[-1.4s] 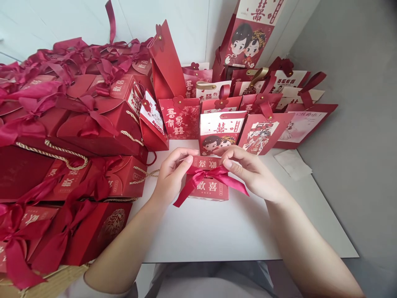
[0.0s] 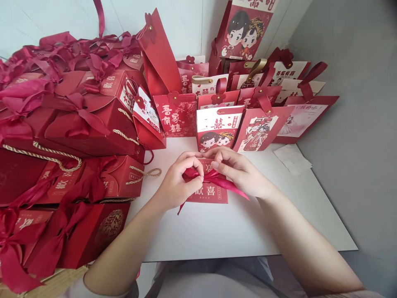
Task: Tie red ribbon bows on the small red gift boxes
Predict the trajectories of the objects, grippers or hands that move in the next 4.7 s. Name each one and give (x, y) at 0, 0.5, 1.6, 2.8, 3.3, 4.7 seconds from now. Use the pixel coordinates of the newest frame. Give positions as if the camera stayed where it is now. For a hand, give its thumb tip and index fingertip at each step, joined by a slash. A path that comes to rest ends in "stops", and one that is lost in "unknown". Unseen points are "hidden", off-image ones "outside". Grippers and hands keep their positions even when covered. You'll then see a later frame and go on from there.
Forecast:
small red gift box with ribbon bow: (207, 180) (205, 180) (210, 178) (207, 173) (205, 172) (199, 175)
left hand: (198, 178)/(201, 180) (186, 156)/(182, 160) (198, 164)/(186, 177) (179, 149)/(181, 171) (198, 162)/(186, 169) (191, 155)/(179, 175)
right hand: (212, 162)/(221, 173) (227, 148)/(228, 159) (225, 156)/(233, 165) (226, 152)/(230, 169) (219, 159)/(227, 168) (202, 191)/(195, 178)

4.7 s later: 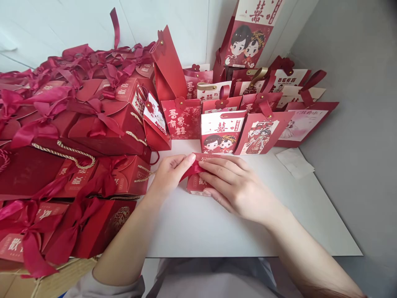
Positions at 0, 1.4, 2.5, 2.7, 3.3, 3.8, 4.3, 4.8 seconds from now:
small red gift box with ribbon bow: (203, 175) (209, 168) (208, 172) (209, 168) stops
left hand: (196, 155)/(184, 174) (198, 158)/(190, 154) (189, 154)/(185, 151) (190, 157)/(189, 156) (192, 155)/(191, 155) (192, 155)/(191, 156) (218, 202)/(218, 205) (211, 194)/(210, 201)
right hand: (206, 189)/(200, 177) (225, 171)/(218, 169) (251, 189)/(251, 193) (263, 186)/(259, 188) (238, 212)/(217, 204) (264, 193)/(255, 202) (229, 202)/(224, 206) (213, 193)/(212, 198)

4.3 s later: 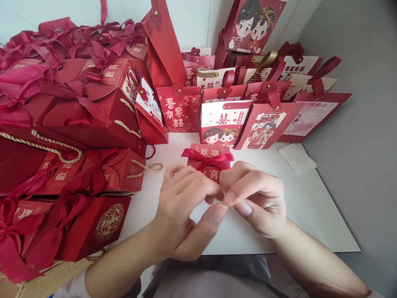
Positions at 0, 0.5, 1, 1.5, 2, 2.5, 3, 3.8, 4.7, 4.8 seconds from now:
left hand: (221, 204)/(221, 207) (212, 193)/(211, 201) (211, 187)/(204, 202) (214, 187)/(207, 199) (212, 185)/(205, 201) (204, 181)/(204, 194) (202, 186)/(197, 192) (195, 188)/(193, 187) (193, 161)/(196, 164) (194, 160)/(196, 163)
right hand: (235, 205)/(229, 209) (215, 192)/(214, 198) (214, 192)/(216, 198) (214, 189)/(218, 197) (214, 188)/(218, 197) (214, 187)/(208, 191) (214, 184)/(193, 187) (204, 191)/(187, 186) (263, 183)/(272, 164) (265, 184)/(276, 165)

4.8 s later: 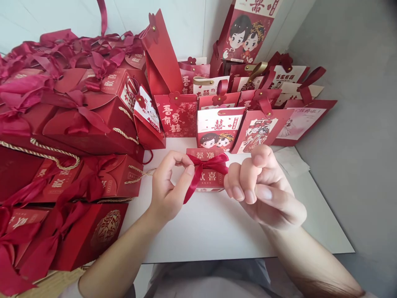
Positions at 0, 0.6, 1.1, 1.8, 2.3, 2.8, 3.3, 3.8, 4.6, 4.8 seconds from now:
small red gift box with ribbon bow: (205, 170) (205, 170) (205, 170) (205, 170) (205, 170) (205, 170) (205, 170) (205, 176) (208, 180) (205, 180)
left hand: (191, 166)/(193, 169) (195, 167)/(197, 169) (196, 168)/(197, 171) (197, 168)/(197, 171) (198, 169)/(198, 172) (197, 168)/(198, 172) (186, 151)/(178, 153) (203, 166)/(201, 168) (205, 173)/(203, 175) (193, 159)/(189, 156)
right hand: (256, 190)/(265, 172) (256, 198)/(271, 180) (251, 200)/(263, 182) (248, 203)/(269, 196) (253, 207)/(273, 197) (258, 211)/(276, 191) (242, 141)/(239, 148) (218, 156)/(218, 161) (212, 157)/(217, 158) (224, 147)/(225, 144)

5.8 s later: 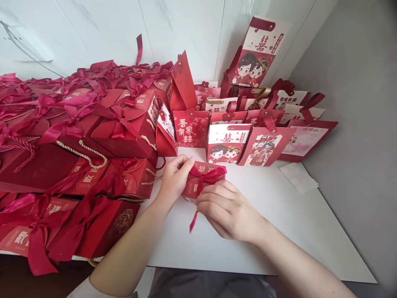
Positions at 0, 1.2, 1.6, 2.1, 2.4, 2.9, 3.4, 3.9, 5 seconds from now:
small red gift box with ribbon bow: (203, 181) (211, 186) (212, 186) (212, 187) (211, 187) (214, 187) (226, 184) (218, 186) (215, 184)
left hand: (196, 158)/(182, 172) (210, 179)/(208, 165) (211, 180)/(210, 181) (207, 183)/(208, 183) (208, 175)/(207, 173) (206, 164)/(192, 179) (213, 171)/(200, 184) (207, 166)/(192, 179) (207, 167)/(190, 179)
right hand: (206, 207)/(196, 211) (227, 170)/(239, 183) (227, 173)/(234, 184) (226, 169)/(232, 178) (229, 165)/(232, 175) (228, 166)/(239, 179) (233, 158)/(240, 170) (230, 162)/(239, 173) (228, 161)/(236, 173)

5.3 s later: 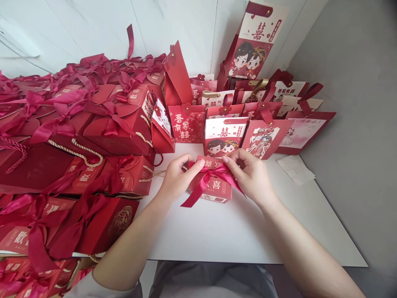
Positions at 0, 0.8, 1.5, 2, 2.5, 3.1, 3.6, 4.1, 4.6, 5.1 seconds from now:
left hand: (205, 161)/(192, 172) (204, 175)/(206, 174) (203, 165)/(202, 158) (201, 157)/(183, 173) (202, 160)/(193, 174) (198, 158)/(188, 172) (209, 173)/(205, 174) (205, 177)/(205, 178) stops
right hand: (224, 157)/(233, 168) (222, 160)/(228, 167) (232, 150)/(235, 159) (226, 157)/(232, 167) (228, 153)/(236, 164) (227, 153)/(233, 163) (222, 159)/(225, 166) (221, 166)/(231, 175) (221, 162)/(226, 169) (225, 156)/(227, 162)

